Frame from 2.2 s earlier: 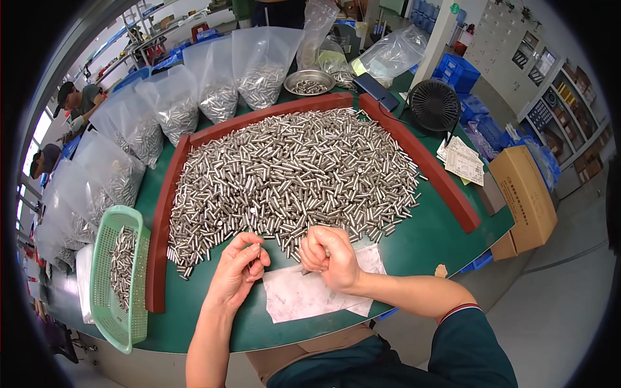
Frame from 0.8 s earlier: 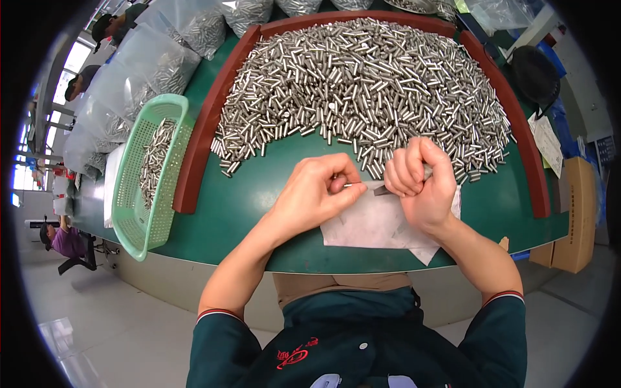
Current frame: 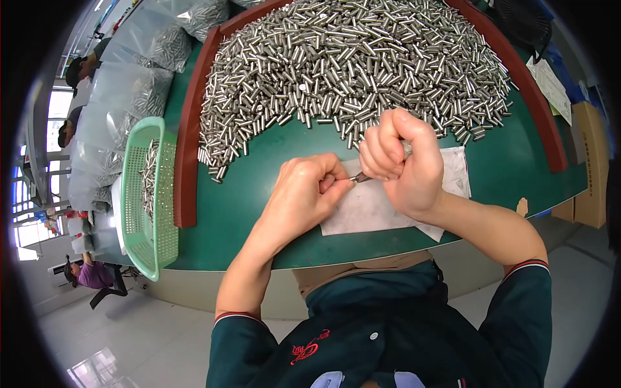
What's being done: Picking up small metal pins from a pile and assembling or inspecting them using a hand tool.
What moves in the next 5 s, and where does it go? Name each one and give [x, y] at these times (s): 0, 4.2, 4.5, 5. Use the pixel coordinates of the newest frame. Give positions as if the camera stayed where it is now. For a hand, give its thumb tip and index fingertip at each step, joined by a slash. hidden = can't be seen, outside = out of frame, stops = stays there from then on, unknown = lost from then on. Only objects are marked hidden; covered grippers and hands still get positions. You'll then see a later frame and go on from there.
flat metal scraper tool: [367, 175] [370, 171] [367, 169] [376, 155]
left hand: [343, 185]/[333, 184] [287, 145]/[290, 140] [229, 203]/[230, 196] [214, 311]/[215, 314]
right hand: [393, 110]/[400, 156] [391, 105]/[397, 144] [394, 96]/[404, 137] [399, 88]/[416, 126]

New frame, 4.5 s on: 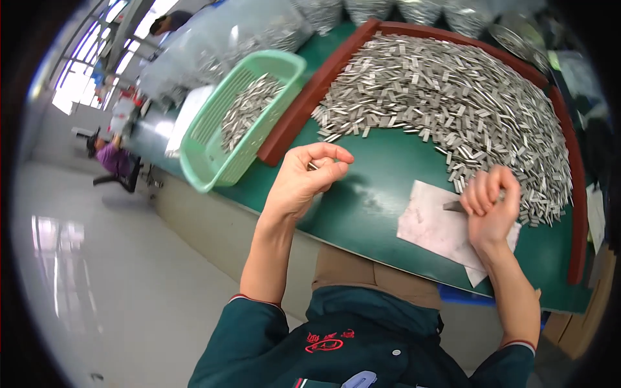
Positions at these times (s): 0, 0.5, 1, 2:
flat metal scraper tool: [458, 206] [465, 199] [468, 198] [456, 207]
left hand: [341, 167]/[344, 163] [227, 254]/[226, 256] [215, 231]/[229, 235] [411, 128]/[407, 120]
right hand: [502, 166]/[494, 197] [508, 162]/[505, 194] [511, 159]/[507, 190] [498, 176]/[487, 206]

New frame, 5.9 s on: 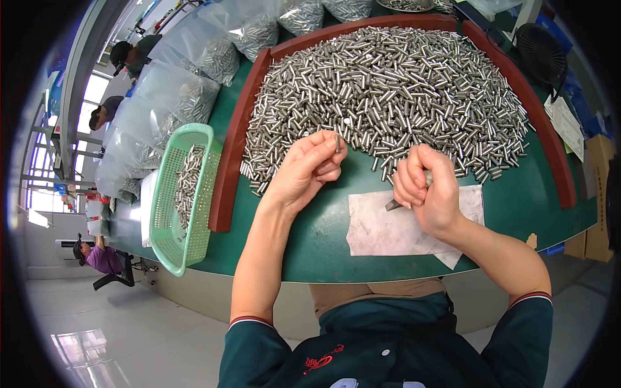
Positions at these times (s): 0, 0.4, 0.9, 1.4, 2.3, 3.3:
small steel pin: [338, 144] [305, 146] hidden hidden hidden hidden
small steel pin: hidden hidden hidden hidden [342, 158] [345, 141]
left hand: [335, 142]/[340, 150] [289, 116]/[313, 129] [324, 156]/[315, 152] [325, 156]/[333, 150] [335, 161]/[332, 160] [341, 146]/[344, 147]

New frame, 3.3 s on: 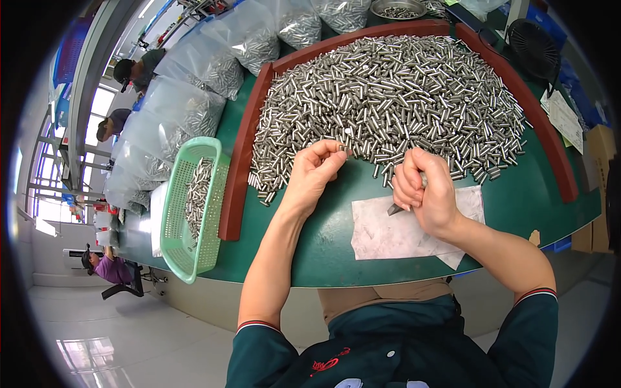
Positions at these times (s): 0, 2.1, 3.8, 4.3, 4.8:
small steel pin: [345, 150] [345, 155] [330, 168] hidden hidden
left hand: [342, 155]/[345, 156] [339, 154]/[355, 153] [324, 138]/[339, 156] [332, 156]/[319, 159] [333, 163]/[324, 163]

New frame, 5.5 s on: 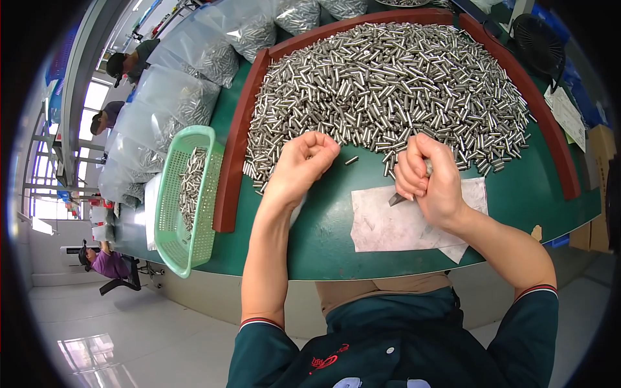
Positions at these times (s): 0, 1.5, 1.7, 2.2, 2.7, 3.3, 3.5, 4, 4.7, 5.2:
small steel pin: hidden [378, 196] [379, 197] [380, 196] [336, 175] hidden hidden hidden hidden hidden
left hand: [334, 147]/[332, 152] [374, 201]/[364, 198] [373, 201]/[364, 198] [372, 202]/[363, 199] [357, 171]/[353, 179] [334, 141]/[326, 151] [339, 143]/[332, 147] [342, 155]/[330, 157] [322, 142]/[327, 137] [326, 143]/[337, 143]
right hand: [415, 137]/[424, 173] [428, 133]/[424, 179] [427, 134]/[423, 179] [421, 140]/[419, 184] [411, 140]/[417, 180] [417, 132]/[420, 173] [418, 128]/[419, 168] [418, 124]/[421, 162] stops

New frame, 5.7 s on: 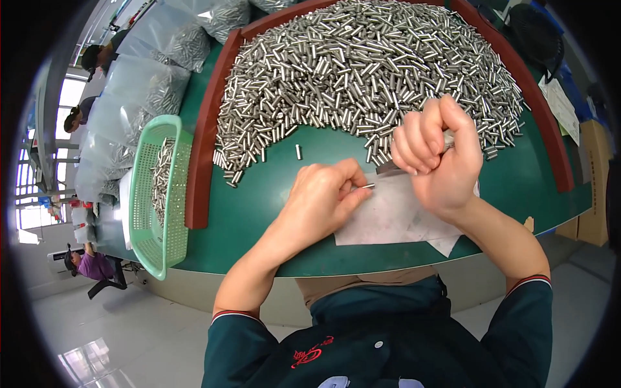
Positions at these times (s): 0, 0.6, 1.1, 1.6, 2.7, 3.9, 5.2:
flat metal scraper tool: [390, 167] [391, 184] [388, 185] [386, 184] hidden [387, 181] hidden
left hand: [359, 191]/[351, 187] [362, 198]/[350, 194] [361, 196]/[351, 195] [361, 196]/[351, 194] [364, 195]/[353, 194] [285, 136]/[286, 144] [305, 132]/[292, 134]
right hand: [439, 99]/[438, 149] [424, 118]/[424, 167] [419, 120]/[420, 170] [417, 120]/[421, 168] [390, 149]/[396, 185] [418, 120]/[423, 168] unknown

